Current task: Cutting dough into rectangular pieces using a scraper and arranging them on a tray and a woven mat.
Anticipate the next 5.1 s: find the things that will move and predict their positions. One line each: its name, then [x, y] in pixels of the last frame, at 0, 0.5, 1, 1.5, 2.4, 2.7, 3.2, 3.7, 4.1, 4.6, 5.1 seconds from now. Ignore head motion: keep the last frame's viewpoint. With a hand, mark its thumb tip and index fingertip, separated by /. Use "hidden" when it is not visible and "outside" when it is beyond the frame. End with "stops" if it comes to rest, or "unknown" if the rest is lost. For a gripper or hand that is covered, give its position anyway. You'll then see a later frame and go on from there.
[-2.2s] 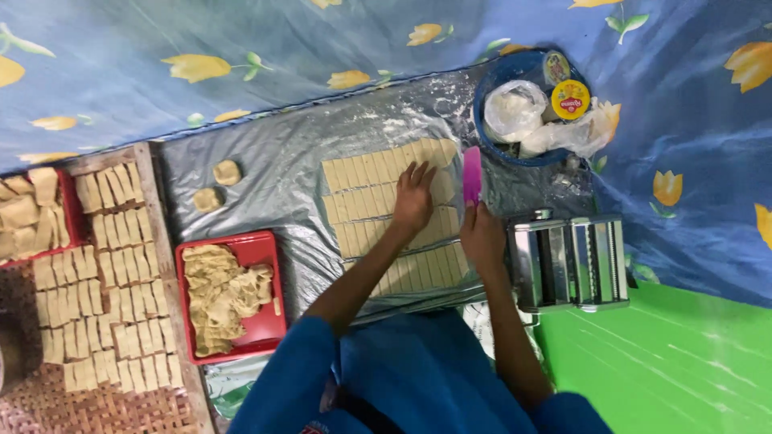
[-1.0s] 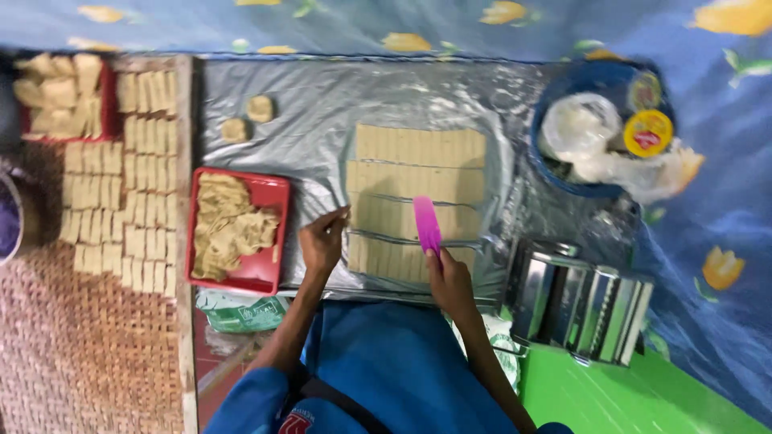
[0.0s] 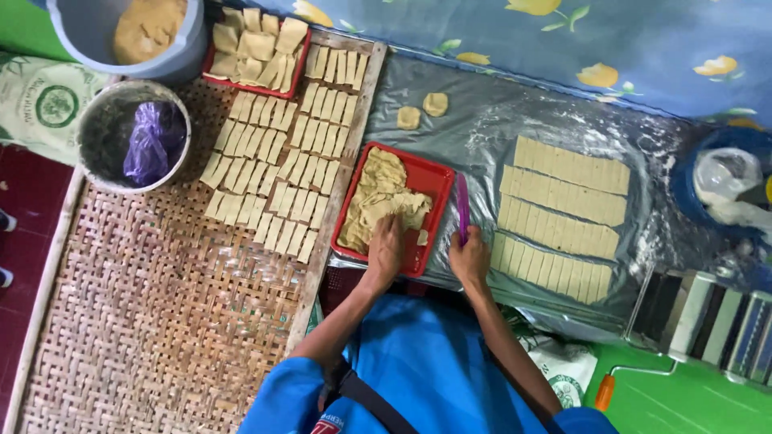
pink plastic scraper: [462, 211] [456, 213] [461, 213] [471, 187] stops
rectangular dough strip: hidden hidden hidden hidden hidden [532, 268] [418, 273] [318, 298] [328, 251] stops
rectangular dough strip: hidden hidden hidden hidden hidden [496, 243] [379, 281] [288, 302] hidden hidden hidden
left hand: [398, 230]/[401, 213] [398, 230]/[401, 223] [402, 233]/[401, 227] [497, 243]/[507, 224] [513, 248]/[510, 245] [486, 235]/[483, 225] [342, 255]/[377, 245] [320, 291]/[323, 283] [324, 264]/[317, 256] stops
right hand: [456, 234]/[463, 233] [449, 237]/[459, 232] [451, 239]/[461, 228] [512, 247]/[518, 231] [515, 254]/[521, 250] [523, 262]/[519, 256] [435, 275]/[426, 272] [309, 297]/[321, 295] [330, 256]/[327, 236] [330, 238]/[326, 233] [333, 234]/[331, 230]

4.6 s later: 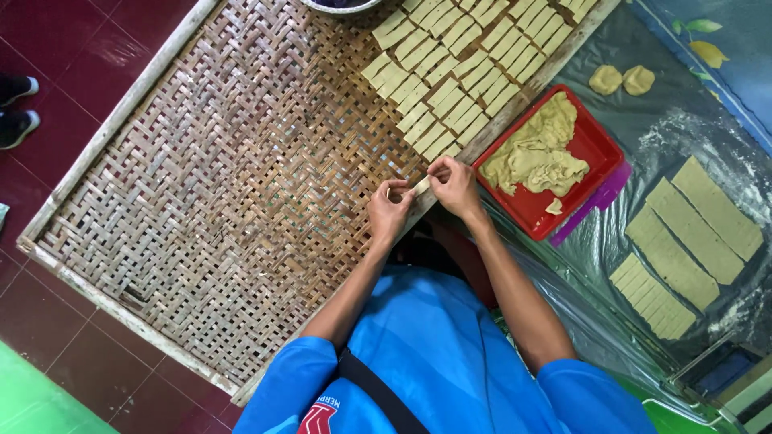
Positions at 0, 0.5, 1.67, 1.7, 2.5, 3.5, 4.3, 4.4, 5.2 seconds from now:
rectangular dough strip: hidden hidden [399, 225] [398, 225] [406, 180] [405, 177] [435, 211] stops
left hand: [414, 196]/[409, 185] [413, 199]/[404, 188] [384, 175]/[430, 195] [385, 175]/[431, 196] [401, 189]/[397, 185] [394, 193]/[391, 191] [516, 260]/[520, 255] [549, 291]/[550, 283] [607, 296]/[606, 287]
right hand: [431, 180]/[431, 173] [428, 176]/[431, 172] [411, 209]/[409, 201] [411, 210]/[410, 203] [428, 179]/[426, 172] [436, 162]/[433, 156] [573, 288]/[576, 281] [597, 306]/[601, 300] [615, 308]/[621, 303]

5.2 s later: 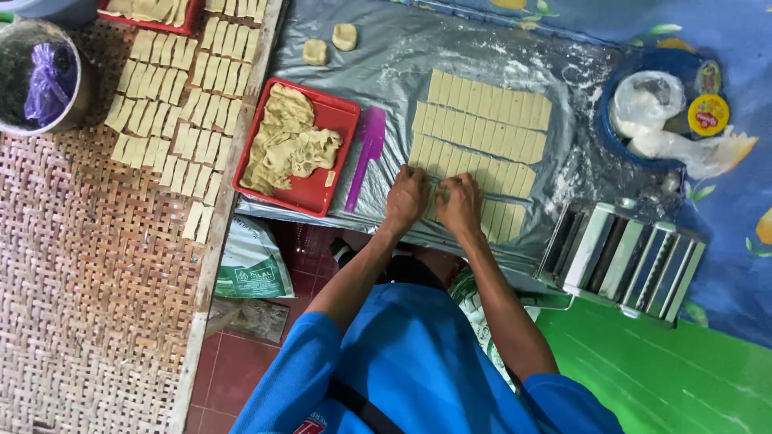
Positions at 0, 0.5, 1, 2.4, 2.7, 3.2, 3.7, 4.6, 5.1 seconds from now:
rectangular dough strip: hidden hidden [366, 205] [219, 212] [220, 212] [213, 229] stops
rectangular dough strip: hidden hidden [315, 227] hidden hidden hidden [196, 251] [217, 213] [213, 212]
left hand: [428, 189]/[423, 181] [423, 189]/[421, 182] [301, 199]/[312, 196] [222, 222]/[221, 225] [221, 225]/[217, 227] [169, 231]/[182, 227] [150, 236]/[196, 215] [216, 227]/[214, 225] [211, 228]/[207, 227]
right hand: [440, 194]/[442, 186] [427, 189]/[430, 185] [357, 207]/[348, 202] [227, 201]/[220, 197] [233, 199]/[228, 198] [214, 204]/[212, 198] [183, 243]/[174, 237] [224, 200]/[221, 197] [222, 197]/[221, 195]

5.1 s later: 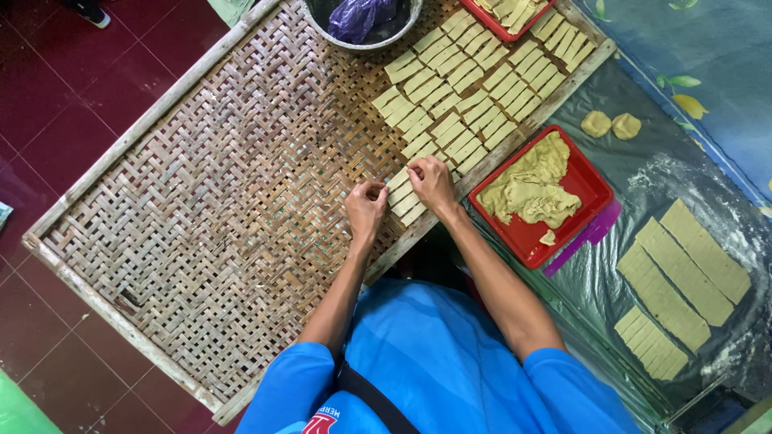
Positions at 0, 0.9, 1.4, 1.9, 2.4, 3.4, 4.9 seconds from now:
rectangular dough strip: [397, 180] [404, 200] stops
rectangular dough strip: hidden hidden hidden hidden hidden [601, 365] [406, 187]
left hand: [388, 191]/[385, 188] [424, 226]/[428, 225] [552, 325]/[560, 323] [617, 352]/[626, 339] [633, 351]/[631, 344] [465, 271]/[496, 281] [399, 198]/[392, 191]
right hand: [410, 172]/[411, 170] [492, 280]/[491, 277] [578, 343]/[579, 338] [633, 362]/[645, 351] [637, 360]/[638, 359] [562, 340]/[560, 335] [414, 180]/[417, 172]

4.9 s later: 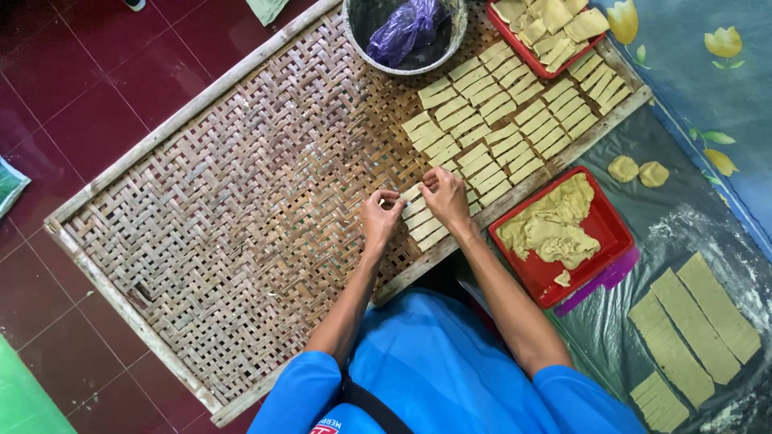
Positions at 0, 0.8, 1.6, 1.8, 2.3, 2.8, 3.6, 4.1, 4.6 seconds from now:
rectangular dough strip: [411, 193] [409, 197] [398, 202] [396, 203] [388, 206] stops
rectangular dough strip: hidden hidden [398, 226] [408, 195] [409, 175] [410, 177] [382, 187] stops
left hand: [404, 203]/[398, 196] [401, 207]/[392, 202] [390, 183]/[424, 209] [405, 201]/[401, 198] [403, 185]/[398, 178] [400, 185]/[394, 180] [475, 263]/[473, 270] [536, 366]/[524, 365] outside/[623, 430]
right hand: [421, 188]/[425, 181] [427, 194]/[422, 189] [409, 213]/[406, 207] [420, 189]/[418, 185] [421, 170]/[422, 168] [433, 167]/[430, 165] [483, 298]/[482, 291] [556, 399]/[559, 392] outside

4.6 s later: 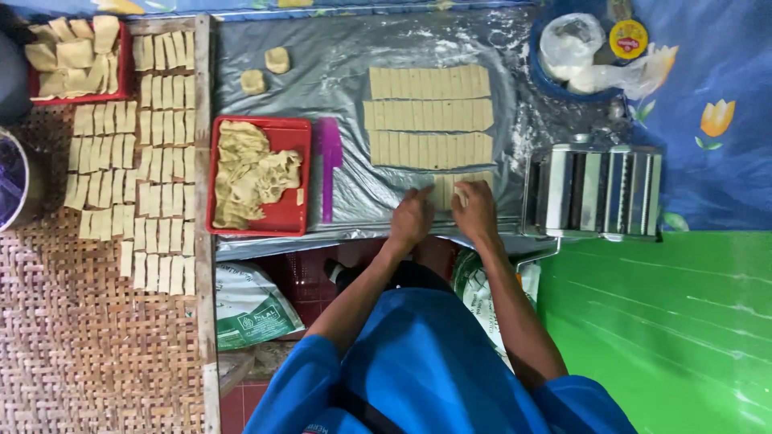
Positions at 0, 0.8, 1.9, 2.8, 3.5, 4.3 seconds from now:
rectangular dough strip: hidden hidden hidden [103, 285] [103, 272] [89, 291]
left hand: [426, 208]/[431, 191] [448, 182]/[445, 180] [235, 255]/[270, 245] [98, 299]/[95, 299] [101, 285]/[99, 286] [60, 321]/[70, 319]
right hand: [454, 198]/[455, 187] [456, 181]/[460, 179] [225, 264]/[224, 265] [119, 270]/[104, 263] [108, 254]/[105, 256] [81, 251]/[72, 249]

